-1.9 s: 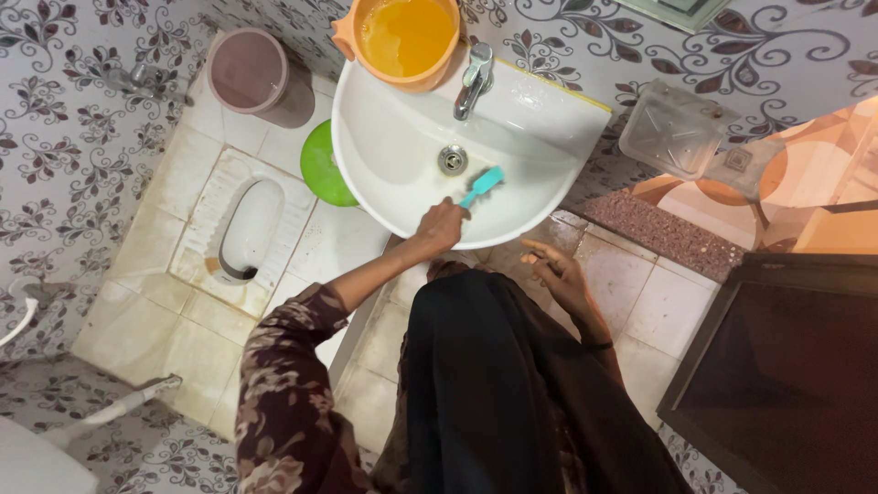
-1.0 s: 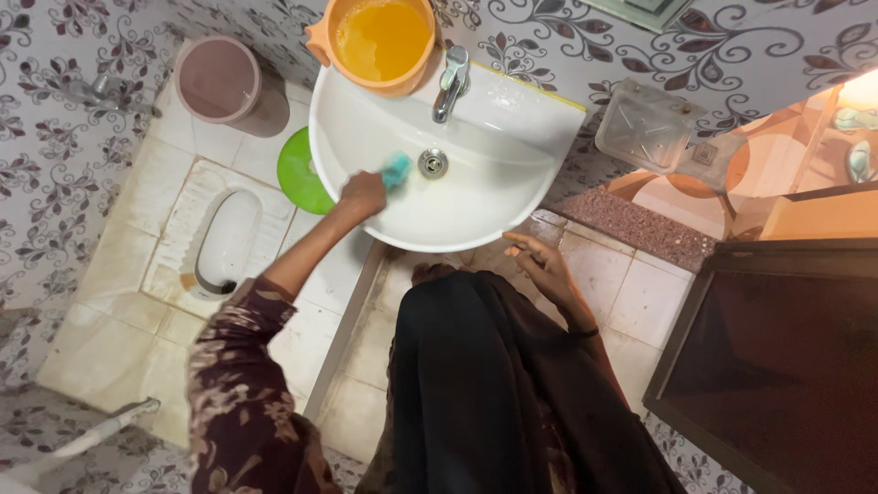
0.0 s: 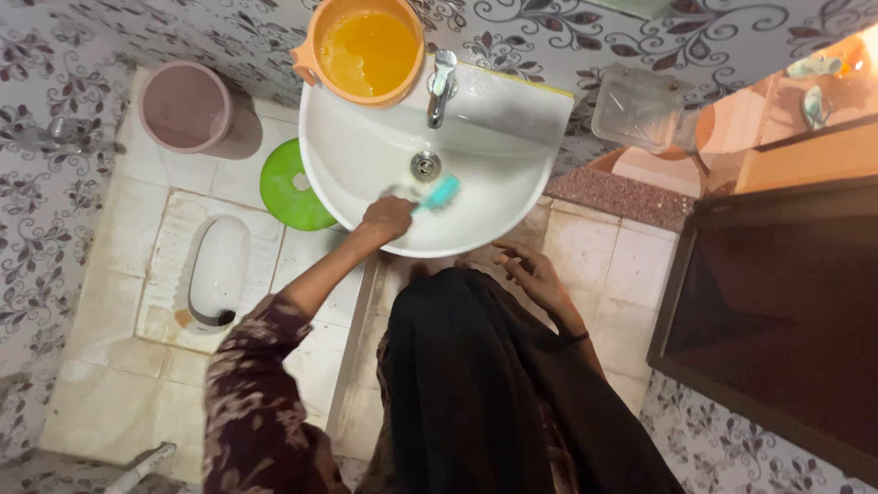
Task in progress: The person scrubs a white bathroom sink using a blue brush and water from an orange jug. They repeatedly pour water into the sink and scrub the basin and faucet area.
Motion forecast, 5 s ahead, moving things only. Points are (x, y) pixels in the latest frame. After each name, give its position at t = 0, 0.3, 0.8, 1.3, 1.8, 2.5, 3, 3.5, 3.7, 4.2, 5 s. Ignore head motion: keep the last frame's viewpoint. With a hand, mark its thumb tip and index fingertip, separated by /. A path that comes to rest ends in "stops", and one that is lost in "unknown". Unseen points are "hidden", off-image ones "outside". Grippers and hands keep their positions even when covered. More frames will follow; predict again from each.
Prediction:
turquoise scrub brush: (434, 199) (407, 195) (443, 207) (467, 173) (493, 178) (381, 202) (431, 219) (382, 153) (420, 218) (389, 227) (389, 218)
left hand: (406, 218)/(412, 212) (381, 209)/(393, 209) (418, 222)/(426, 209) (437, 198)/(445, 185) (455, 213)/(463, 191) (358, 214)/(363, 207) (383, 225)/(396, 216) (357, 175)/(367, 168) (364, 214)/(377, 205) (344, 219)/(357, 219) (350, 205)/(359, 199)
right hand: (504, 261)/(495, 243) (491, 267)/(484, 248) (466, 262)/(461, 248) (467, 271)/(461, 256) (451, 272)/(447, 257) (452, 278)/(447, 262) (454, 283)/(449, 266) (448, 280)/(442, 262) (446, 278)/(441, 259) (452, 277)/(445, 260) (458, 281)/(454, 265)

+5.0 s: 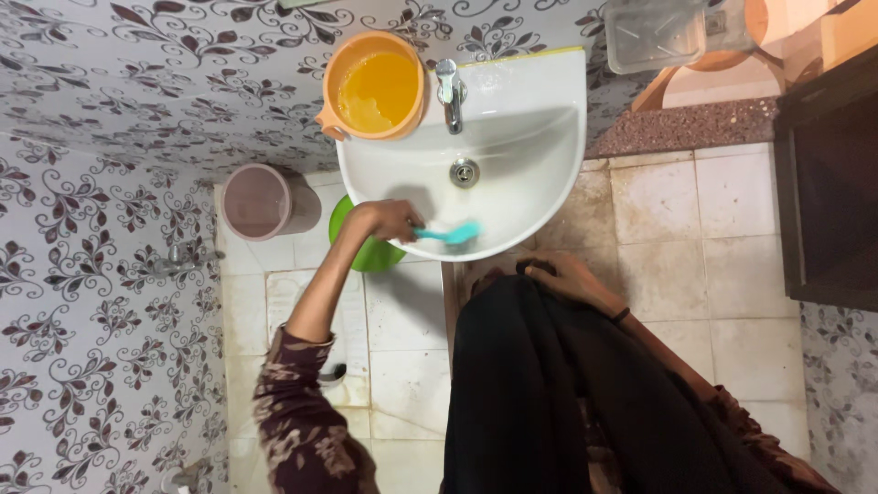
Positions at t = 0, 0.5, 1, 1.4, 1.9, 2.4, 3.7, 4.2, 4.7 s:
turquoise scrub brush: (447, 236) (501, 211) (484, 221) (472, 207) (480, 169) (469, 179) (530, 158) (405, 182) (438, 194)
left hand: (409, 236)/(415, 228) (469, 239)/(474, 223) (466, 263)/(455, 236) (503, 258)/(482, 228) (494, 283)/(493, 266) (499, 280)/(497, 261) (474, 273)/(474, 259) (449, 280)/(450, 263) (462, 273)/(465, 257)
right hand: (529, 271)/(520, 258) (525, 272)/(516, 259) (475, 253)/(469, 235) (481, 228)/(480, 215) (509, 185)/(518, 181) (493, 186)/(496, 187) (555, 174)/(554, 172) (436, 205)/(431, 192) (474, 206)/(471, 204)

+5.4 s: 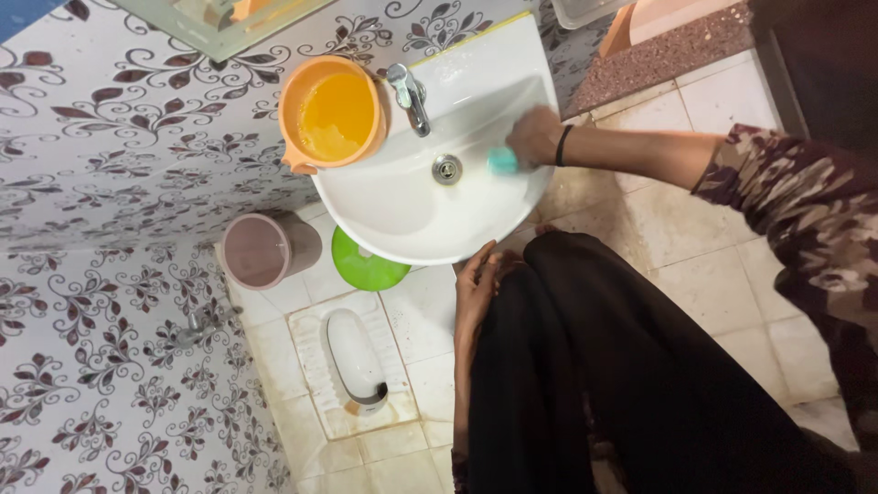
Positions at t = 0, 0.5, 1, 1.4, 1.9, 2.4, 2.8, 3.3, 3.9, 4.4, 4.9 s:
turquoise scrub brush: (506, 159) (509, 127) (477, 154) (445, 195) (499, 142) (464, 168) (476, 173) (503, 134) (523, 173) (518, 188) (470, 203)
right hand: (528, 162)/(529, 159) (528, 137)/(531, 128) (511, 169)/(512, 168) (489, 201)/(476, 194) (527, 158)/(530, 156) (492, 189)/(481, 189) (499, 191)/(496, 189) (526, 159)/(528, 152) (537, 154)/(547, 142) (544, 157)/(554, 149) (516, 187)/(502, 186)

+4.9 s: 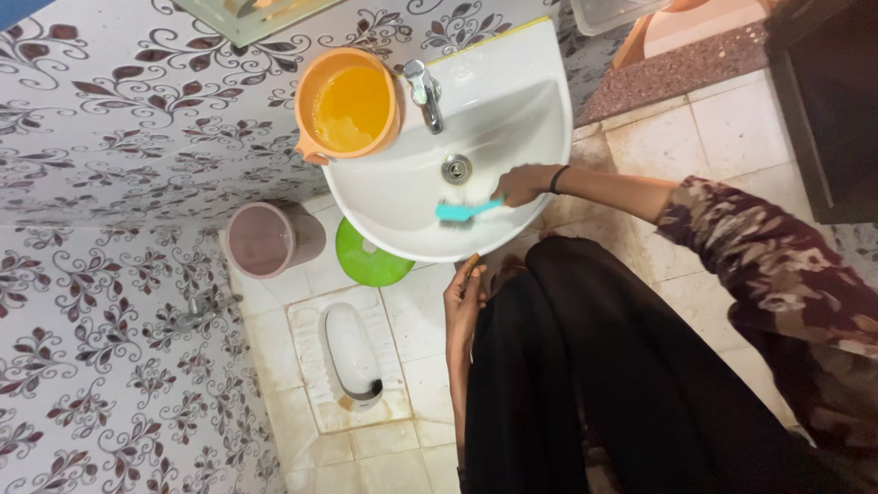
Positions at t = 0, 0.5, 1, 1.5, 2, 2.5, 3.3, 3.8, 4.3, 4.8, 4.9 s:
turquoise scrub brush: (469, 211) (452, 224) (475, 159) (432, 176) (477, 180) (518, 139) (522, 172) (509, 182) (500, 183) (490, 185) (490, 186)
left hand: (477, 271)/(476, 256) (484, 272)/(483, 256) (472, 276)/(470, 260) (476, 273)/(473, 257) (474, 276)/(472, 261) (495, 261)/(495, 244) (488, 264)/(490, 247) (491, 251)/(485, 233) (519, 208)/(507, 200) (512, 223)/(505, 212) (510, 224)/(502, 213)
right hand: (516, 199)/(502, 197) (498, 219)/(481, 213) (513, 176)/(498, 158) (464, 197)/(455, 179) (513, 194)/(496, 183) (543, 169)/(544, 161) (545, 178)/(550, 170) (527, 182)/(541, 179) (512, 210)/(511, 200) (500, 228)/(509, 208) (493, 224)/(501, 208)

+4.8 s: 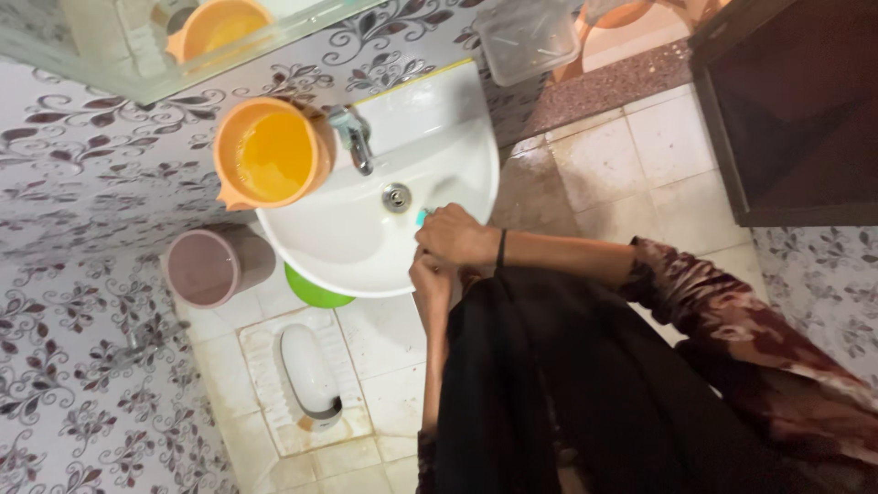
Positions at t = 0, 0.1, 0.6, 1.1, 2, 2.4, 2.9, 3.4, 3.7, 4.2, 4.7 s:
turquoise scrub brush: (423, 218) (422, 220) (445, 230) (437, 229) (446, 216) (449, 208) (432, 215) (474, 180) (420, 220) (455, 191) (467, 185)
left hand: (446, 253)/(441, 242) (444, 254)/(436, 244) (437, 279)/(437, 255) (435, 285)/(439, 264) (426, 273)/(427, 242) (433, 245)/(427, 236) (422, 241)/(418, 237) (460, 223)/(456, 214) (424, 246)/(420, 241) (442, 219)/(438, 210) (447, 215)/(444, 208)
right hand: (431, 262)/(440, 241) (423, 259)/(431, 242) (497, 305)/(477, 258) (509, 321)/(486, 295) (517, 309)/(501, 293) (519, 313)/(504, 297) (523, 308)/(510, 291) (523, 313)/(508, 296) (522, 320)/(507, 304) (512, 329)/(502, 312) (506, 317)/(494, 300)

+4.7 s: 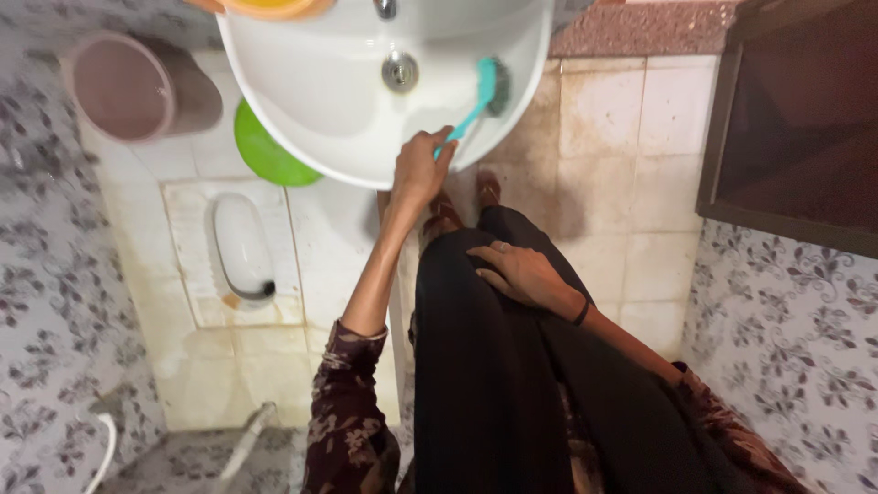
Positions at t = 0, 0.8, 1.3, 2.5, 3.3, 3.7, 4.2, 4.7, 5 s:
turquoise scrub brush: (477, 108) (484, 83) (322, 84) (310, 108) (465, 150) (339, 104) (420, 132) (337, 77) (391, 88)
left hand: (444, 139)/(441, 128) (466, 127)/(459, 113) (333, 126)/(334, 127) (323, 141)/(321, 142) (428, 172)/(423, 166) (358, 139)/(358, 137) (399, 159)/(400, 158) (349, 110)/(353, 110) (402, 116)/(403, 113)
right hand: (480, 275)/(471, 252) (527, 237)/(517, 215) (549, 237)/(536, 215) (585, 219)/(575, 195) (571, 215)/(560, 190) (552, 218)/(544, 193) (501, 197)/(492, 170) (461, 247)/(445, 225) (465, 230)/(450, 205)

